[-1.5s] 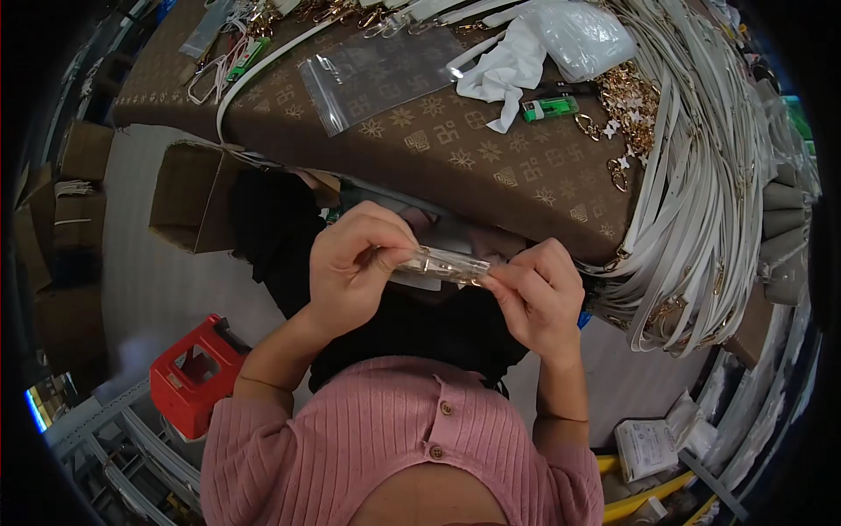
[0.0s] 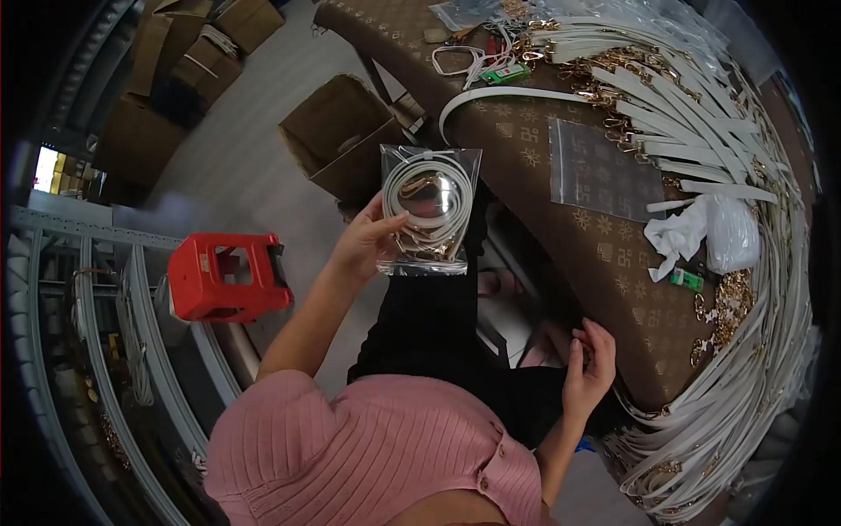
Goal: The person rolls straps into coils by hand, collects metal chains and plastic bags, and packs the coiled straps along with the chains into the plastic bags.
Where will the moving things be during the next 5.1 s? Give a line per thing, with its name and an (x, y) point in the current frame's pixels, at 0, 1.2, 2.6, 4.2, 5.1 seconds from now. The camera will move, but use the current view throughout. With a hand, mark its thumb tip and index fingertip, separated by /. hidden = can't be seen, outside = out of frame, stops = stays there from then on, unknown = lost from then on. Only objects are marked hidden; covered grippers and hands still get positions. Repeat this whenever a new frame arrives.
long white strap: hidden hidden (788, 398) (600, 389) (596, 336)
left hand: (409, 215)/(415, 186) (496, 222)/(512, 221) (659, 380)/(665, 385) (547, 351)/(549, 342) (558, 270)/(599, 261)
right hand: (579, 342)/(587, 323) (737, 379)/(748, 385) (791, 394)/(781, 402) (619, 491)/(630, 487) (598, 392)/(606, 376)

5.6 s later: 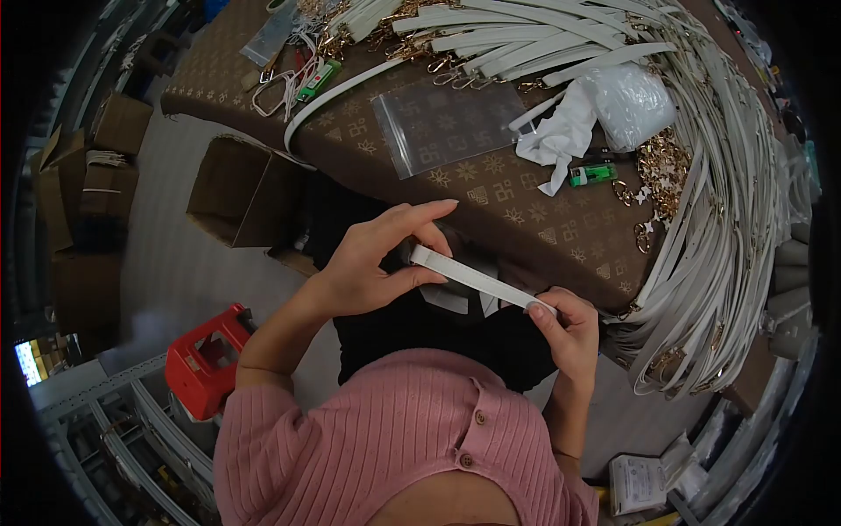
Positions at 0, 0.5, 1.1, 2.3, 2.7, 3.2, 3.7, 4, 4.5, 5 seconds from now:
long white strap: (486, 283) (533, 287) (522, 283) (532, 312) (584, 285) (450, 219) (433, 170) (428, 168) (352, 188) (501, 316)
short white strap with gold clasp: hidden hidden hidden (541, 14) (550, 78) (511, 100) (458, 148) (443, 156) (341, 175) (488, 314)
left hand: (438, 279)/(455, 209) (431, 499)/(566, 463) (401, 506)/(538, 492) (479, 4)/outside (460, 115)/(474, 135) (420, 157)/(442, 189) (398, 179)/(423, 220) (351, 223)/(378, 258) (158, 175)/(211, 176) (473, 322)/(458, 319)
right hand: (530, 310)/(532, 305) (548, 309)/(546, 310) (545, 312)/(541, 313) (547, 333)/(545, 330) (598, 293)/(597, 288) (455, 244)/(454, 225) (473, 144)/(482, 127) (461, 142)/(472, 94) (406, 281)/(417, 257) (519, 300)/(525, 302)

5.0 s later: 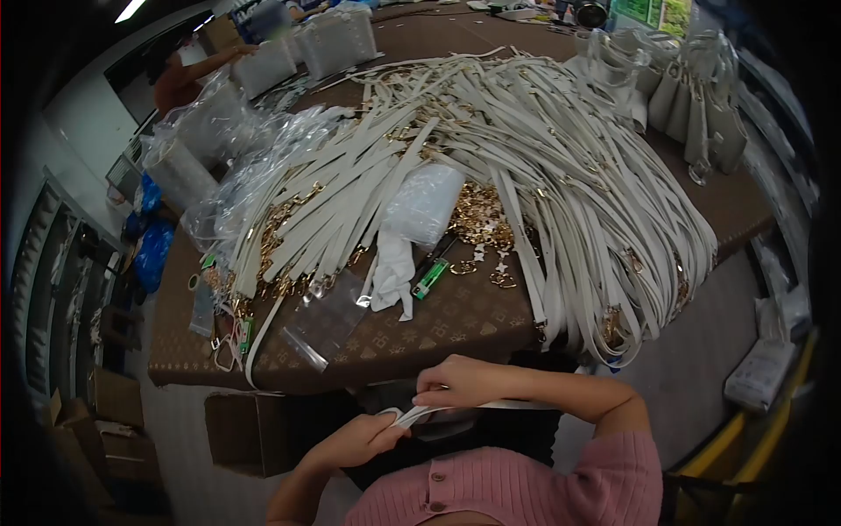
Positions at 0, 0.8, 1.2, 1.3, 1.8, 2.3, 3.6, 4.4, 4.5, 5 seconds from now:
long white strap: (420, 413) (354, 371) (428, 406) (416, 406) (338, 370) (430, 408) (442, 364) (393, 381) (389, 381) (421, 358)
short white strap with gold clasp: (410, 417) (339, 358) (425, 408) (413, 408) (328, 366) (427, 408) (442, 364) (393, 381) (389, 381) (421, 358)
clear plastic zip bag: (325, 322) (325, 322) (325, 322) (325, 322) (325, 322) (325, 322) (331, 325) (354, 312) (355, 306) (361, 316)
left hand: (402, 428)/(400, 432) (320, 376)/(347, 328) (422, 409)/(430, 424) (391, 400)/(416, 428) (326, 387)/(340, 343) (433, 417)/(430, 422) (315, 374)/(310, 355) (386, 347)/(385, 342) (384, 342)/(382, 338) (382, 349)/(381, 344)
right hand: (419, 396)/(430, 394) (412, 436)/(424, 433) (440, 384)/(449, 382) (441, 395)/(446, 396) (428, 413)/(431, 422) (447, 399)/(442, 390) (439, 399)/(454, 334) (425, 400)/(395, 354) (422, 398)/(394, 350) (427, 389)/(442, 328)

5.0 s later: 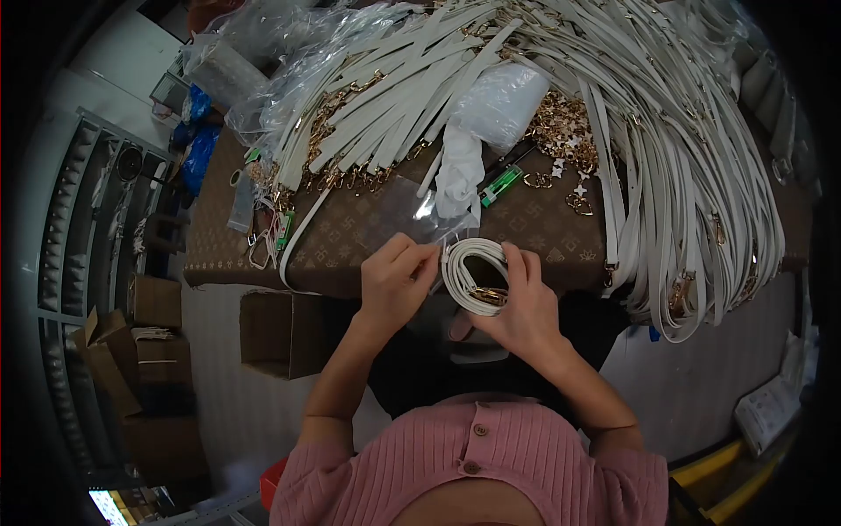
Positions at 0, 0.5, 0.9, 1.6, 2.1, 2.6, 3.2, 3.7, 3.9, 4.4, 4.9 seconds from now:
long white strap: (476, 276) (457, 265) (405, 262) (393, 233) (389, 231) (387, 229) (385, 223) (418, 292) (423, 296) hidden hidden
short white strap with gold clasp: (476, 276) (457, 265) (405, 262) (393, 233) (389, 231) (387, 229) (385, 223) (418, 292) (423, 296) hidden hidden
clear plastic zip bag: (414, 218) (416, 222) (394, 254) (401, 241) (389, 239) (389, 237) (393, 229) (412, 286) (418, 291) (403, 292) (434, 309)
gold chain with white charms: (547, 178) (547, 178) (547, 178) (537, 176) (425, 230) (413, 243) (421, 243) (423, 285) (428, 289) hidden hidden
left hand: (433, 259)/(433, 253) (413, 291)/(412, 271) (405, 271)/(412, 253) (405, 291)/(396, 296) (401, 247)/(398, 243) (396, 243)/(395, 245) (409, 265)/(416, 251) (371, 277)/(388, 268) (372, 285)/(388, 275) (401, 297)/(396, 265) (438, 305)/(433, 296)
right hand: (475, 314)/(506, 246) (460, 301)/(486, 227) (439, 303)/(448, 261) (542, 184)/(550, 178) (449, 221)/(439, 224) (428, 232)/(420, 227) (452, 271)/(445, 255) (453, 283)/(449, 264) (454, 279)/(453, 267) (442, 288)/(448, 284) (457, 294)/(462, 290)

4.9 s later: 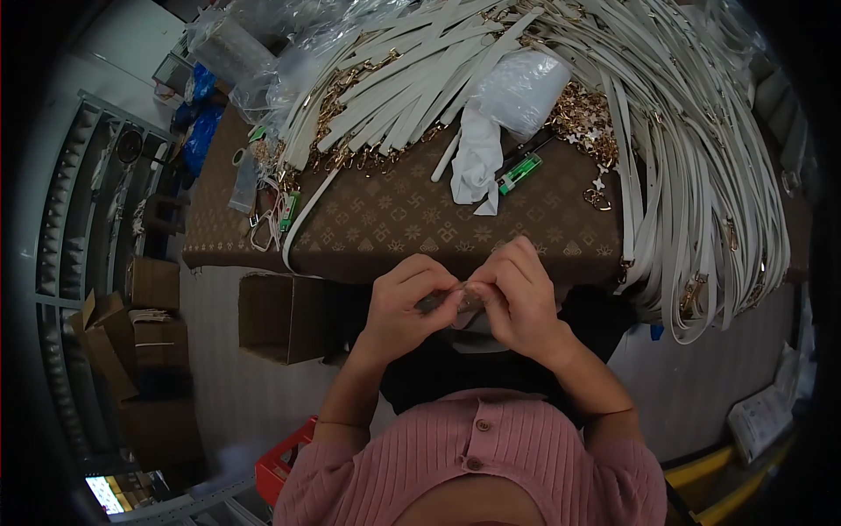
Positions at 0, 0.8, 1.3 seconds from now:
clear plastic zip bag: (457, 301) (443, 316) (445, 335)
left hand: (454, 296)/(450, 286) (422, 316)/(419, 315) (441, 343)/(435, 341)
right hand: (477, 284)/(483, 281) (469, 316)/(477, 310) (453, 345)/(458, 336)

